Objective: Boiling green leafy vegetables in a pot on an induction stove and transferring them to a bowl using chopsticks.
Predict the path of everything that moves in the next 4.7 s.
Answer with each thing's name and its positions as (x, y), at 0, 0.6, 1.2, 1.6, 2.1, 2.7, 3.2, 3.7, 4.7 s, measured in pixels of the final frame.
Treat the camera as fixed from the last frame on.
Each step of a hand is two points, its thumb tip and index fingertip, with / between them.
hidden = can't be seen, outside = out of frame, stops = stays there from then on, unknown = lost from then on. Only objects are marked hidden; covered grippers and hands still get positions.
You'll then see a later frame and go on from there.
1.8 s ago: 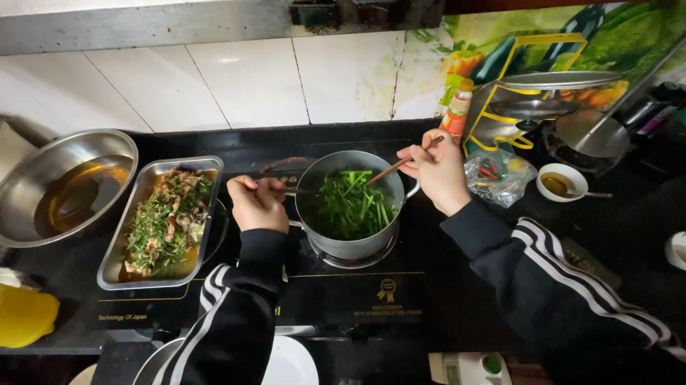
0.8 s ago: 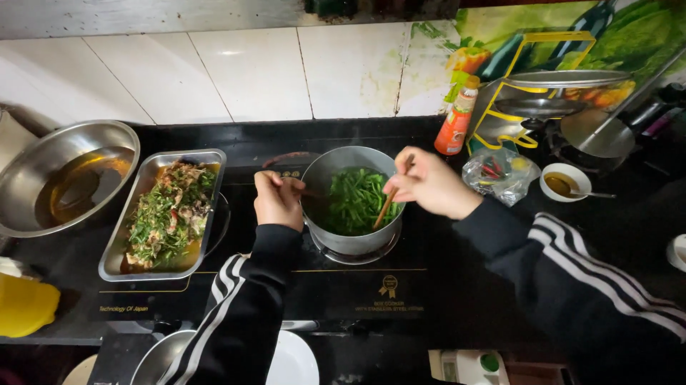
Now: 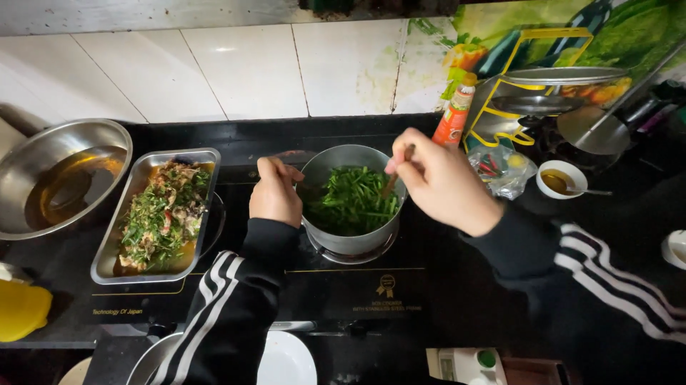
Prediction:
wooden chopstick: (396, 173) (377, 193) (408, 159) (414, 174) (376, 206) (392, 184) (402, 181) (375, 186) (376, 168)
wooden chopstick: (302, 184) (313, 173) (307, 194) (301, 212) (329, 212) (323, 208) (323, 213) (324, 212) (320, 197)
left hand: (281, 184)/(283, 173) (293, 166)/(287, 166) (288, 199)/(282, 193) (276, 218)/(272, 211) (310, 211)/(315, 217) (299, 216)/(306, 226) (303, 217)/(311, 216) (305, 218)/(311, 225) (304, 209)/(311, 222)
right hand: (393, 165)/(393, 162) (378, 190)/(390, 196) (419, 149)/(428, 154) (430, 159)/(445, 159) (380, 203)/(376, 211) (402, 174)/(412, 182) (408, 174)/(418, 180) (378, 175)/(388, 178) (377, 160)/(383, 168)

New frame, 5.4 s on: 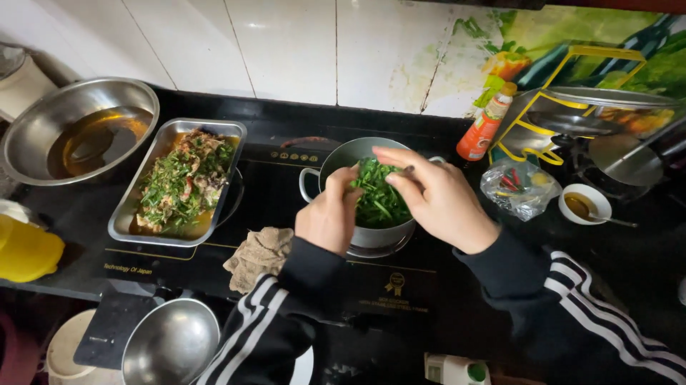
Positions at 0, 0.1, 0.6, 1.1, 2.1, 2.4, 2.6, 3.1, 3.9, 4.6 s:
wooden chopstick: (394, 173) (381, 189) (387, 205) (405, 234) (407, 223) (404, 197) (401, 195) (402, 195) (402, 198) (424, 199)
wooden chopstick: (359, 188) (358, 197) (372, 225) (372, 225) (371, 206) (385, 193) (378, 189) (377, 188) (371, 188) (395, 186)
left hand: (359, 193)/(351, 180) (377, 193)/(355, 189) (320, 240)/(308, 231) (295, 270)/(293, 249) (214, 231)/(211, 231) (213, 230)/(211, 228) (211, 227)/(208, 228) (218, 231)/(208, 237) (191, 232)/(189, 226) (191, 234)/(187, 228)
right hand: (389, 174)/(370, 152) (384, 196)/(361, 164) (385, 195)/(375, 192) (406, 239)/(381, 241) (397, 231)/(389, 229) (398, 203)/(393, 196) (394, 197)/(389, 192) (395, 202)/(389, 197) (389, 198)/(388, 202) (418, 200)/(414, 199)

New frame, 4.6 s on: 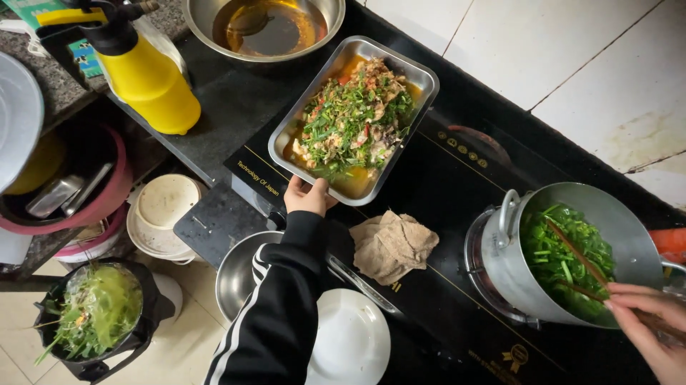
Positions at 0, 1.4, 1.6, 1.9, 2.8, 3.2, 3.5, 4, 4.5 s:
wooden chopstick: (624, 309) hidden (630, 290) (660, 323) outside (657, 311) (614, 274) outside outside
wooden chopstick: (595, 273) hidden (627, 286) (653, 316) outside (655, 306) (614, 259) outside outside
beige cloth: (392, 246) (392, 246) (392, 246) (410, 247) (403, 233) stops
green leafy vegetables: (566, 258) (566, 258) (566, 258) (566, 258) (585, 263) (579, 260) (572, 261) (572, 260) (565, 258)
left hand: (322, 180)/(318, 170) (325, 178)/(311, 165) (326, 175)/(316, 171) (393, 237)/(372, 208) (422, 241)/(404, 225) stops

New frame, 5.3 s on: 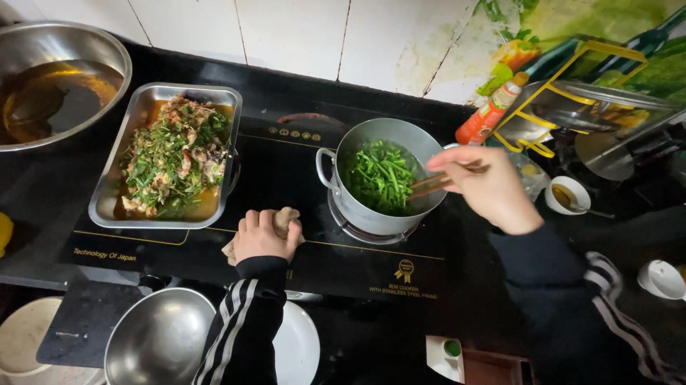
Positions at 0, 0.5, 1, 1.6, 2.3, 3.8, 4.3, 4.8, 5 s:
wooden chopstick: (444, 185) (461, 193) (461, 198) (433, 182) (402, 185) hidden hidden (424, 191) (451, 186)
wooden chopstick: (442, 176) (459, 182) (455, 187) (436, 172) (398, 173) hidden hidden (424, 185) (452, 179)
beige cloth: (274, 228) (273, 227) (274, 228) (273, 227) (274, 227) (315, 232) (292, 212) (236, 225) (230, 225)
green leafy vegetables: (381, 176) (387, 176) (395, 176) (396, 177) (396, 174) (419, 199) stops
left hand: (292, 225)/(272, 215) (290, 224)/(271, 215) (290, 224)/(271, 217) (290, 224)/(271, 215) (290, 224)/(271, 215) (333, 233)/(320, 231) (314, 218)/(287, 198) (277, 253)/(260, 226) (250, 268)/(224, 219)
right hand: (445, 166)/(429, 158) (465, 179)/(453, 172) (459, 182)/(446, 174) (443, 166)/(425, 158) (406, 173)/(392, 172) unknown

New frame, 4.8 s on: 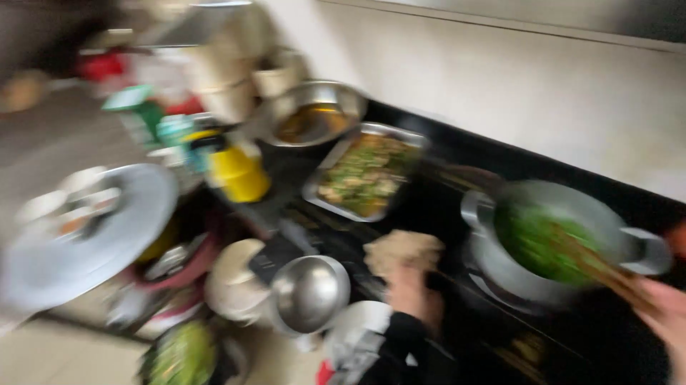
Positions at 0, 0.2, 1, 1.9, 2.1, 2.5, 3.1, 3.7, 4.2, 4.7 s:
wooden chopstick: (611, 278) (662, 291) (674, 281) (636, 281) (638, 293) outside (685, 294) outside outside outside
wooden chopstick: (613, 271) (667, 284) (678, 275) (637, 273) (641, 280) (684, 287) outside outside outside outside
beige cloth: (403, 253) (401, 253) (438, 264) (436, 262) (437, 261) (445, 261) stops
green leafy vegetables: (544, 244) (544, 244) (625, 262) (605, 255) (608, 256) (610, 253) (605, 250) (596, 254) stops
left hand: (428, 290)/(422, 260) (401, 293)/(396, 244) (421, 268)/(421, 265) (416, 256)/(419, 260) (417, 256)/(418, 258) (427, 263)/(427, 261) (420, 262)/(422, 259) (420, 256)/(422, 256) (419, 255)/(420, 257) (452, 278)/(429, 257)
right hand: (650, 310)/(637, 297) (672, 288)/(658, 275) (682, 275)/(663, 260) (647, 277)/(627, 260) (652, 281)/(632, 262) outside/(684, 252) outside/(678, 249) outside/(685, 249) outside outside

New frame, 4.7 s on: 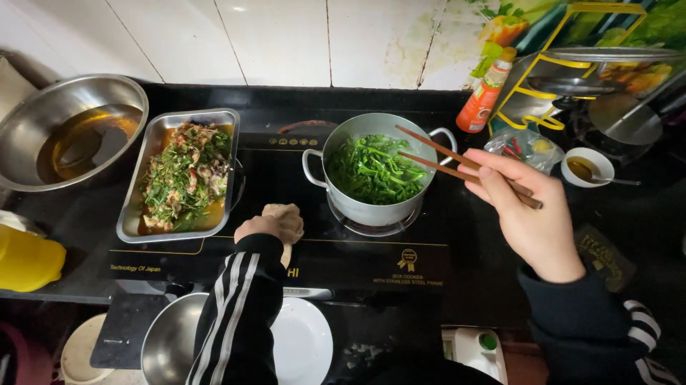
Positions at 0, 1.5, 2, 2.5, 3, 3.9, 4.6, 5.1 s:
wooden chopstick: (463, 175) (458, 185) (376, 171) (381, 151) (391, 145) (423, 164) (439, 156) (435, 164)
wooden chopstick: (463, 159) (454, 172) (374, 167) (379, 147) (389, 141) (411, 161) (428, 152) (426, 158)
left hand: (298, 240)/(271, 230) (288, 240)/(271, 232) (279, 237)/(276, 235) (286, 236)/(273, 234) (275, 237)/(271, 235) (271, 244)/(271, 235) stops
right hand: (482, 171)/(467, 157) (470, 178)/(455, 164) (374, 162)/(368, 146) (379, 136)/(361, 124) (391, 129)/(370, 121) (405, 160)/(396, 149) (426, 143)/(415, 132) (431, 151)/(418, 146)

